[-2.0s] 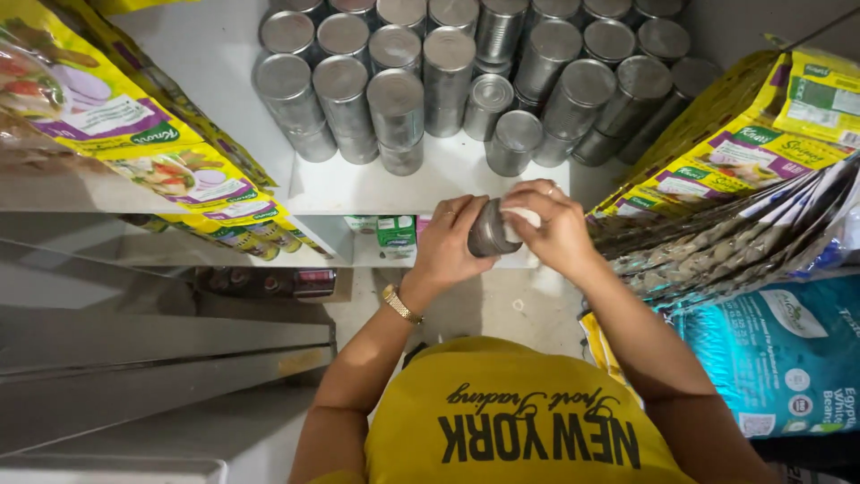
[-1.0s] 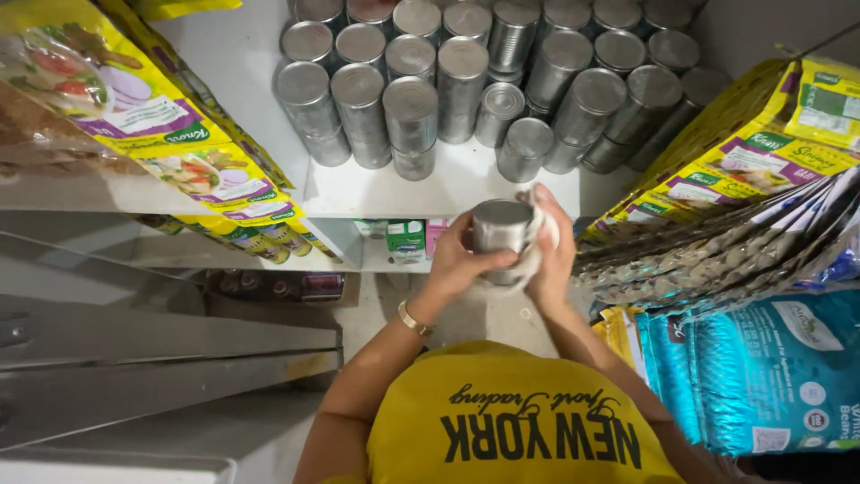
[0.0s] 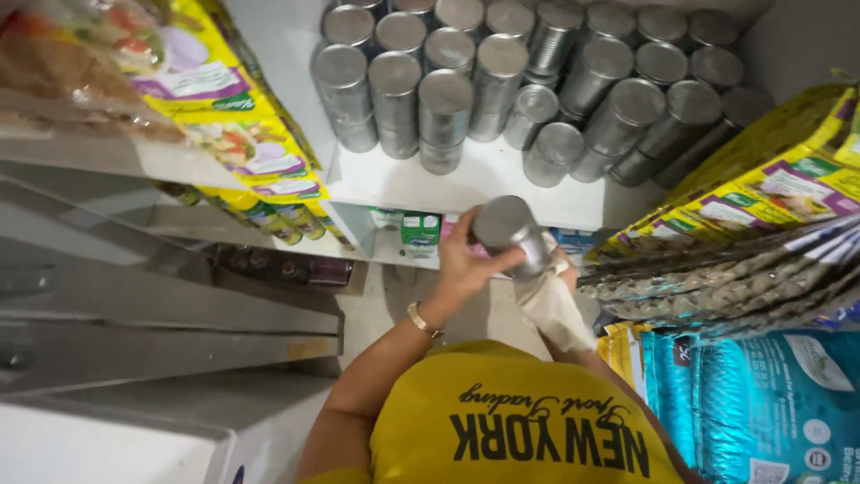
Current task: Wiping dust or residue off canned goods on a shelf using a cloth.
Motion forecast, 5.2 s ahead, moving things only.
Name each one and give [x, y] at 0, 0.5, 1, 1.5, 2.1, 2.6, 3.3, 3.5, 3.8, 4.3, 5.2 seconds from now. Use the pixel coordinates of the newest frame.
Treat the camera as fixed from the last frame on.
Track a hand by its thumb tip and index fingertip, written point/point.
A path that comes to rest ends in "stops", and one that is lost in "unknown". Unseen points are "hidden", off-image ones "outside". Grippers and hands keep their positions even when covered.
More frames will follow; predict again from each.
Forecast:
off-white cloth: [554, 307] [535, 299] [534, 273] [520, 292] [587, 257] [515, 177] [530, 169] [515, 177] [574, 184] [556, 218] [519, 282]
silver tin can: [511, 235] [484, 229] [371, 158] stops
silver tin can: [552, 153] [552, 153] [552, 153] [552, 153] [539, 163] [507, 187] [513, 184] [508, 184] [512, 184] [529, 198] [504, 198]
left hand: [518, 249]/[485, 202] [501, 251]/[462, 199] [399, 170]/[344, 150] [533, 205]/[520, 166] [548, 185]/[513, 139] [522, 208]/[498, 164] [525, 213]/[501, 164] [522, 210]/[503, 163] [522, 211]/[493, 165] [539, 217]/[523, 190] [520, 229]/[480, 177]
right hand: [551, 242]/[534, 230] [524, 248]/[511, 240] [538, 268]/[538, 256] [518, 295]/[515, 284] [604, 259]/[611, 234] [517, 186]/[511, 165] [531, 182]/[523, 167] [517, 196]/[509, 184] [560, 188]/[559, 169] [569, 198]/[576, 173] [527, 241]/[511, 234]

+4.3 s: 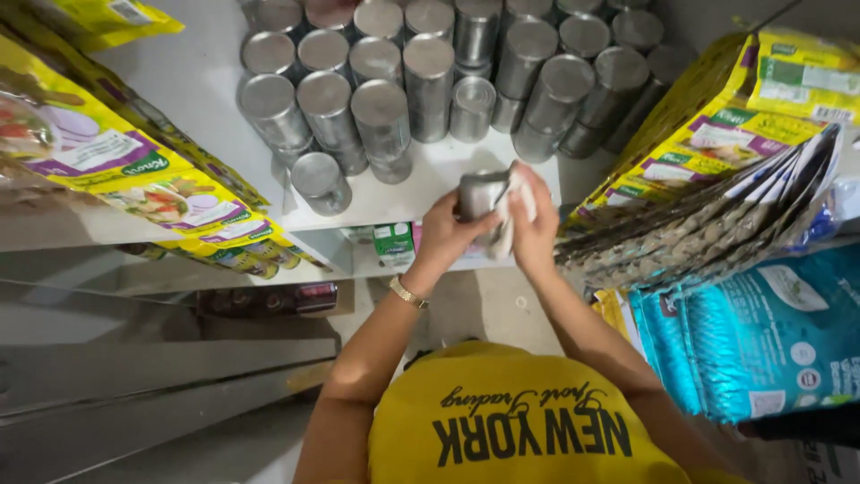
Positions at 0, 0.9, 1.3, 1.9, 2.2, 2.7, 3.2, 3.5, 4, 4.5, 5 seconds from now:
off-white cloth: [512, 212] [495, 279] [494, 271] [501, 266] [500, 260] [496, 268] [537, 286] [543, 286] [544, 274] [546, 271] [542, 239]
silver tin can: [482, 198] [455, 203] [306, 160] stops
silver tin can: [472, 108] [472, 108] [472, 108] [472, 108] [472, 108] [472, 108] [472, 108] [474, 111] [478, 117] [481, 123] [487, 162]
left hand: [496, 214]/[477, 190] [477, 230]/[429, 187] [346, 170]/[275, 159] [342, 167]/[259, 154] [344, 167]/[258, 154] [443, 217]/[399, 186] [478, 118]/[472, 85] [486, 96]/[474, 64] [486, 105]/[483, 96] [480, 136]/[488, 93] [487, 184]/[502, 131]
right hand: [520, 191]/[523, 165] [495, 237]/[479, 234] [495, 243]/[477, 233] [502, 234]/[486, 225] [501, 234]/[485, 225] [502, 230]/[488, 223] [528, 284]/[532, 262] [533, 282]/[539, 260] [536, 269]/[542, 246] [536, 267]/[543, 243] [542, 225]/[549, 205]

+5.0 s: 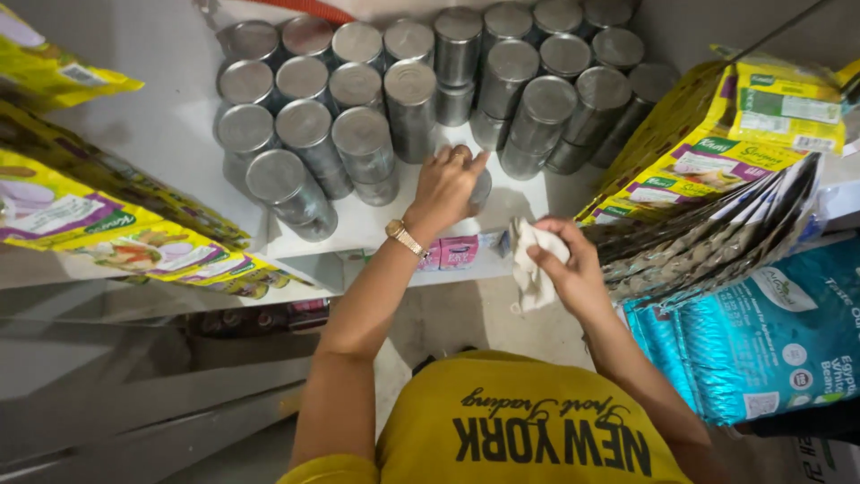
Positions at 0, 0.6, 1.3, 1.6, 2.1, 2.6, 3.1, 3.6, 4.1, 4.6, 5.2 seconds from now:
off-white cloth: [533, 263] [463, 172] [462, 190] [482, 147] [449, 146] [456, 153] [442, 214] [422, 237] [486, 225] [482, 306] [484, 319]
silver tin can: [473, 188] [451, 193] [451, 181] [429, 250] [386, 306] [395, 302] [402, 301] [389, 306] [414, 262] [480, 256] [465, 243]
left hand: [476, 208]/[486, 155] [471, 218]/[435, 174] [471, 212]/[447, 165] [451, 274]/[409, 232] [411, 330]/[368, 294] [417, 326]/[374, 286] [424, 325]/[385, 284] [413, 332]/[367, 294] [437, 286]/[400, 248] [477, 278]/[456, 238] [484, 267]/[445, 227]
right hand: [532, 250]/[538, 229] [459, 179]/[457, 160] [473, 195]/[456, 185] [490, 166]/[484, 144] [458, 155]/[443, 137] [472, 163]/[459, 141] [458, 226]/[432, 229] [410, 257]/[389, 241] [505, 246]/[496, 217] [508, 243]/[490, 219] [493, 258]/[469, 252]

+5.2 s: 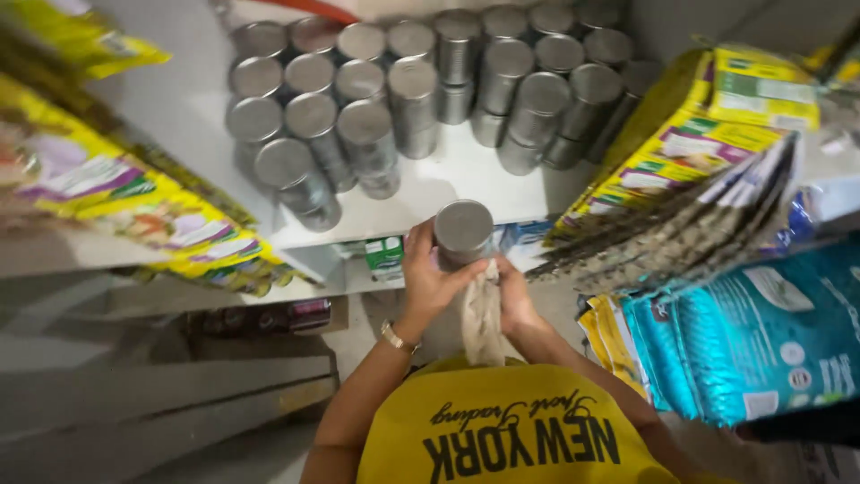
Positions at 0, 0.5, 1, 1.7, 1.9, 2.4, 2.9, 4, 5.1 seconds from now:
off-white cloth: [481, 316] [488, 284] [493, 252] [456, 249] [468, 263] [499, 256] [533, 243] [498, 193] [510, 228]
silver tin can: [465, 235] [451, 179] [451, 180] [423, 173] stops
silver tin can: [457, 46] [457, 46] [457, 46] [457, 46] [462, 54] [462, 45] [492, 106] [481, 192] [479, 209]
left hand: [483, 260]/[446, 220] [473, 201]/[431, 166] [466, 202]/[426, 159] [453, 48]/[452, 13] [459, 64]/[448, 17] [474, 57]/outside [513, 139]/[462, 61] [496, 213]/[469, 173] [495, 225]/[465, 192]
right hand: [491, 256]/[468, 250] [502, 247]/[493, 237] [512, 219]/[506, 208] [445, 230]/[442, 199] [469, 248]/[460, 223] [509, 243]/[501, 226] [567, 235]/[559, 218] [494, 204]/[490, 193] [521, 216]/[521, 194]

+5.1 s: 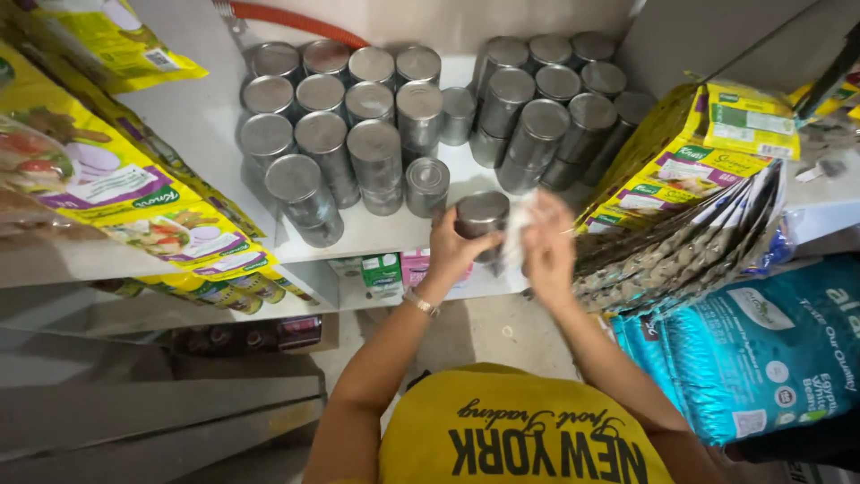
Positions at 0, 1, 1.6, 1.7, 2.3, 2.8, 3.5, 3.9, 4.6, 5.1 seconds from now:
off-white cloth: [519, 235] [483, 311] [495, 288] [496, 290] [493, 283] [494, 289] [517, 294] [519, 294] [508, 296] [515, 290]
silver tin can: [482, 219] [464, 242] [370, 228] [370, 227] [363, 220] stops
silver tin can: [456, 116] [456, 116] [456, 116] [456, 116] [456, 116] [456, 116] [459, 126] [460, 131] [458, 151] [457, 167]
left hand: [500, 234]/[470, 203] [479, 256]/[436, 221] [401, 236]/[345, 222] [399, 234]/[346, 219] [393, 226]/[328, 222] [475, 138]/[471, 114] [464, 101]/[452, 93] [465, 95]/[460, 99] [464, 120]/[462, 130] [465, 132]/[467, 116]
right hand: [528, 224]/[529, 203] [498, 258]/[481, 252] [505, 264]/[484, 262] [504, 264]/[482, 263] [500, 259]/[481, 259] [506, 262]/[484, 265] [528, 287]/[514, 282] [530, 285]/[518, 277] [519, 281]/[505, 273] [521, 273]/[510, 269]

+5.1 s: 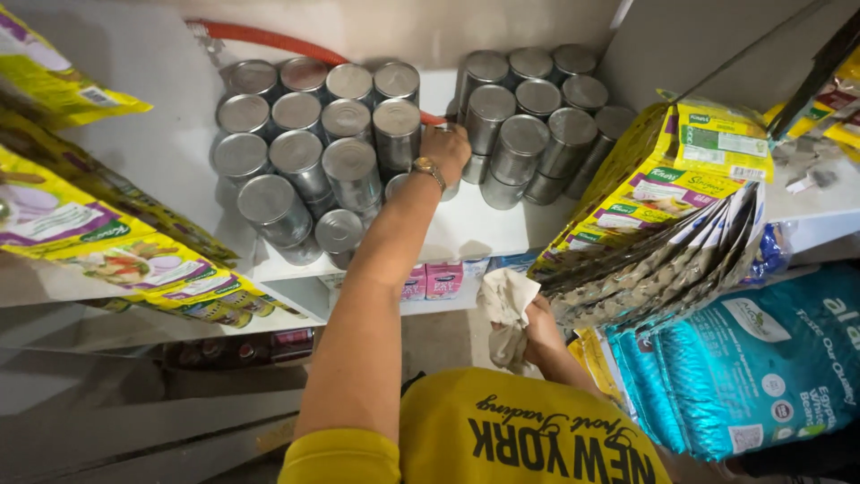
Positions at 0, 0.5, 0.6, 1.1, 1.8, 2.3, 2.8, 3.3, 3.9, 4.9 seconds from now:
off-white cloth: [507, 309] [529, 277] [529, 260] [475, 214] [495, 207] [501, 217] [473, 170] [455, 139] [470, 242] [512, 213]
silver tin can: [449, 181] [486, 226] [484, 225] [471, 230] [477, 223] [461, 262] [397, 348] [399, 328] [407, 318] [465, 243]
left hand: [456, 147]/[458, 130] [469, 227]/[484, 198] [483, 253]/[482, 188] [492, 254]/[460, 209] [493, 252]/[460, 206] [480, 287]/[439, 245] [425, 369]/[381, 338] [423, 350]/[380, 322] [432, 340]/[389, 306] [482, 258]/[449, 222]
right hand: [512, 291]/[501, 287] [545, 266]/[540, 256] [550, 247]/[543, 238] [474, 224]/[475, 206] [492, 226]/[487, 218] [497, 221]/[500, 207] [435, 157]/[433, 121] [451, 161]/[448, 147] [491, 257]/[476, 242] [474, 269]/[457, 207]

